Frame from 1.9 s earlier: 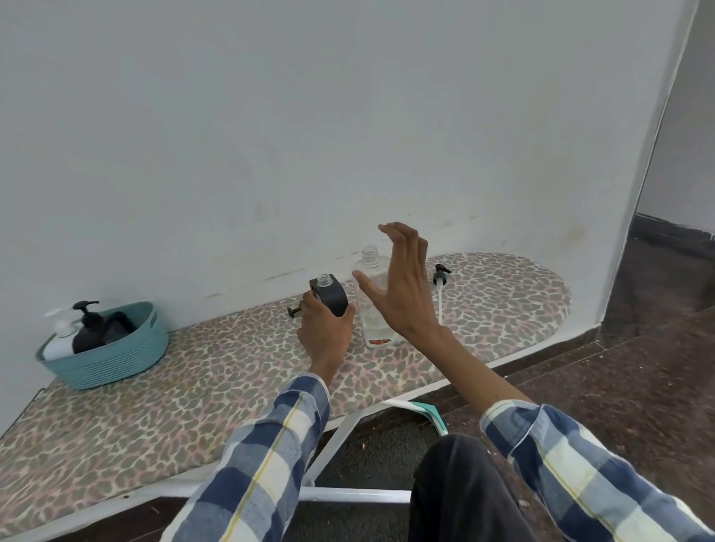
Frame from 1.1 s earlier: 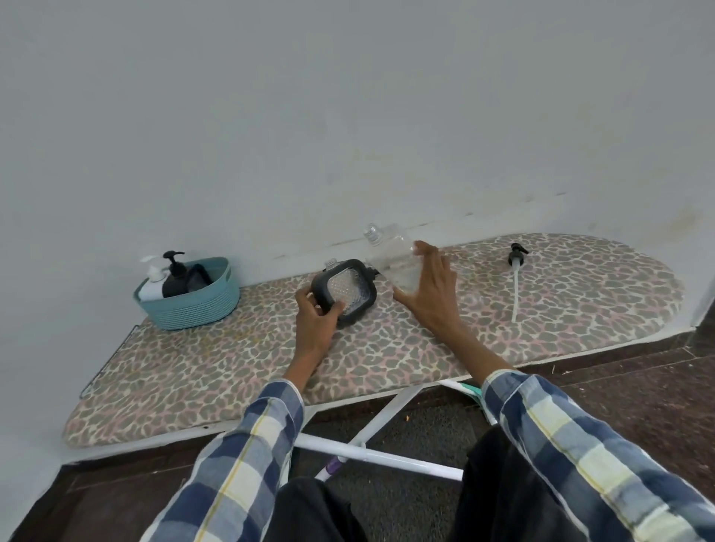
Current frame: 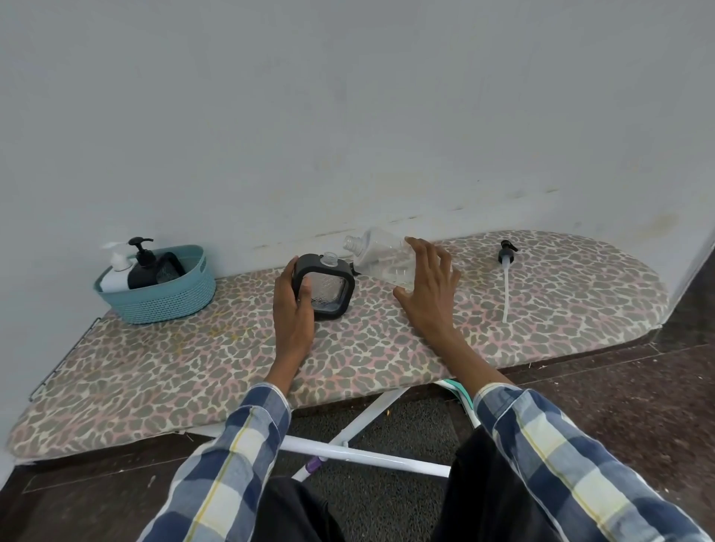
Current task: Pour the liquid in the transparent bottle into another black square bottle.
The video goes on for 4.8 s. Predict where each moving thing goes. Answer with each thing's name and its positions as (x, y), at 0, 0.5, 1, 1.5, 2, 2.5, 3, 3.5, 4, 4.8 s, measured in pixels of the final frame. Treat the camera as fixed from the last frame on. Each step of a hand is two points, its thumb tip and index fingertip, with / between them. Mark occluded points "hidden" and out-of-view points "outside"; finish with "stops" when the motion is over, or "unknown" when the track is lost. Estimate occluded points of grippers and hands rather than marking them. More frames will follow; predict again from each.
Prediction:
transparent bottle: (391, 259) (386, 262) (388, 262) (390, 260) (395, 256) (394, 252) (395, 250) (394, 246) stops
right hand: (394, 291)/(410, 242) (394, 292)/(404, 242) (401, 289)/(406, 240) (407, 292)/(401, 239) (415, 285)/(400, 233) (419, 277)/(399, 227) (422, 273)/(398, 224) (425, 267)/(396, 219) (423, 264)/(395, 218) (425, 259)/(393, 216)

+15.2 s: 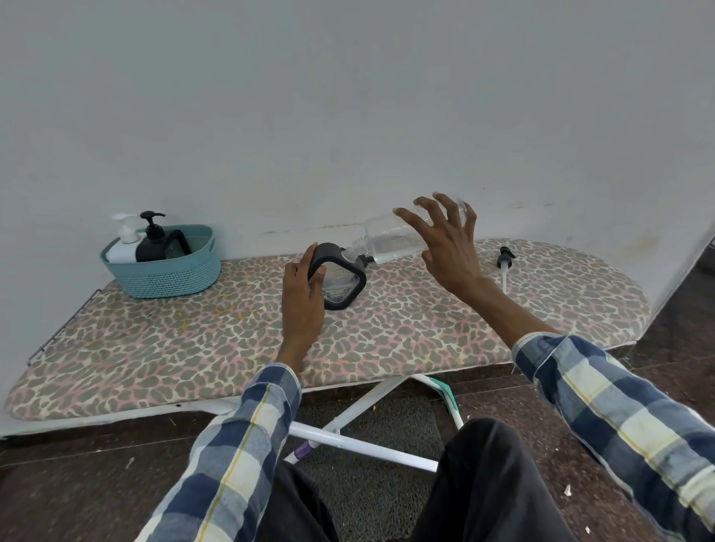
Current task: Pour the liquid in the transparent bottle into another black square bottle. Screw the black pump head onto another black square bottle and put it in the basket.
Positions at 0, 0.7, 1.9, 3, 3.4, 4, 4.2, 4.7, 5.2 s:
black square bottle: (337, 276) (337, 276) (337, 276) (322, 276) (322, 276) (322, 276) (327, 275) (328, 275) (334, 277)
transparent bottle: (403, 235) (403, 234) (405, 241) (428, 244) stops
black pump head: (365, 260) (365, 260) (365, 260) (365, 260) (356, 262) (361, 245) (383, 244) stops
left hand: (319, 266)/(311, 245) (320, 266)/(312, 244) (318, 266)/(310, 244) (299, 266)/(294, 256) (298, 267)/(292, 254) (300, 266)/(294, 255) (306, 264)/(299, 250) (306, 264)/(303, 248) (312, 265)/(311, 246)
right hand: (440, 247)/(405, 207) (440, 246)/(405, 206) (432, 263)/(408, 215) (395, 265)/(401, 254) (377, 275)/(360, 248) (365, 259)/(368, 245) (376, 249)/(384, 243) (386, 245)/(386, 235) (380, 246)/(379, 235)

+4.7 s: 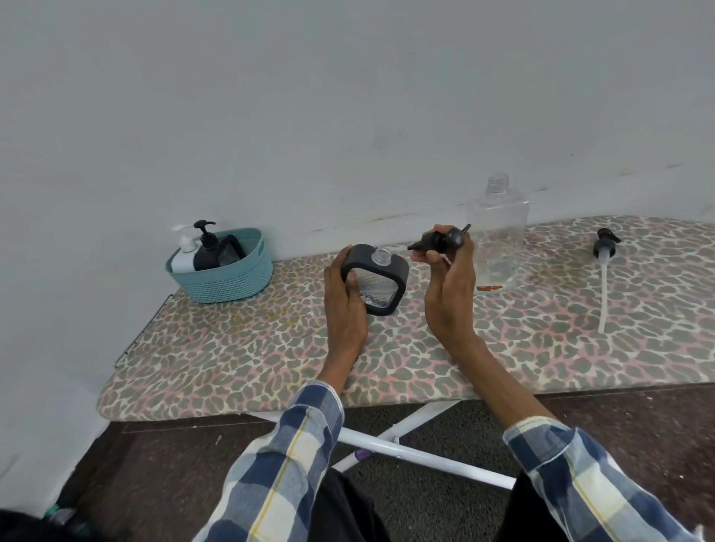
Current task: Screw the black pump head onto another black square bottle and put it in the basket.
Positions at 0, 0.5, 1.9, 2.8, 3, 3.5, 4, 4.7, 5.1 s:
black square bottle: (375, 279) (382, 281) (360, 289) stops
black pump head: (440, 241) (437, 241) (354, 245) stops
left hand: (349, 269)/(347, 250) (356, 269)/(355, 248) (335, 268)/(335, 269) stops
right hand: (438, 245)/(440, 231) (431, 247)/(430, 232) (350, 251)/(353, 249) (351, 259)/(351, 247) (346, 261)/(359, 251) (352, 258)/(354, 249) (346, 260)/(357, 249) (343, 259)/(360, 256) (349, 258)/(355, 253)

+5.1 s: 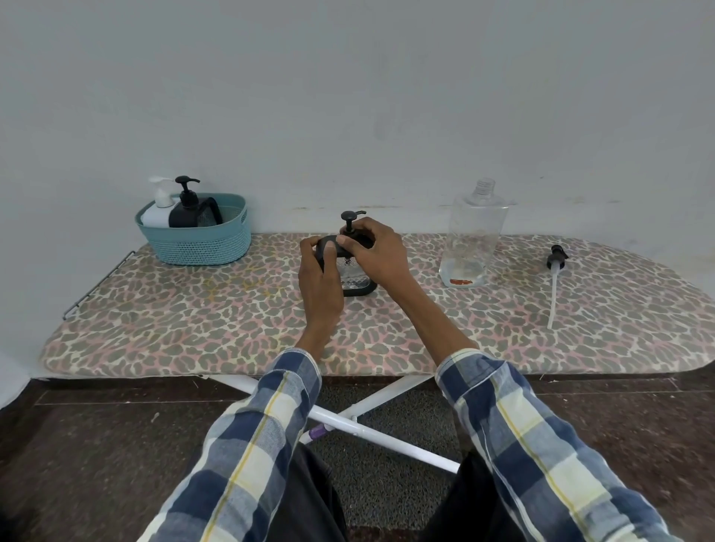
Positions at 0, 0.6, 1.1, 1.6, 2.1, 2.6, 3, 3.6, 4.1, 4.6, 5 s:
black square bottle: (347, 267) (349, 266) (346, 267) (346, 267) (346, 268) (345, 268) (340, 256) (289, 230) (215, 190) (213, 210) (214, 213)
black pump head: (350, 225) (351, 224) (350, 225) (349, 225) (350, 225) (350, 225) (340, 220) (287, 185) (226, 148) (209, 183) (210, 191)
left hand: (327, 243)/(327, 244) (328, 242)/(328, 244) (326, 244)/(326, 246) (326, 243)/(326, 246) (327, 242)/(327, 244) (327, 243)/(327, 245) (325, 240)/(316, 253) (227, 241)/(215, 229) (202, 243)/(180, 223) (216, 251)/(189, 223) (219, 254)/(191, 223)
right hand: (341, 235)/(345, 231) (343, 235)/(344, 231) (342, 234)/(346, 233) (341, 235)/(361, 212) (348, 235)/(363, 235) (344, 234)/(352, 230) (338, 270)/(361, 238) (278, 235)/(303, 193) (211, 194)/(234, 159) (213, 222)/(225, 196) (218, 218)/(229, 200)

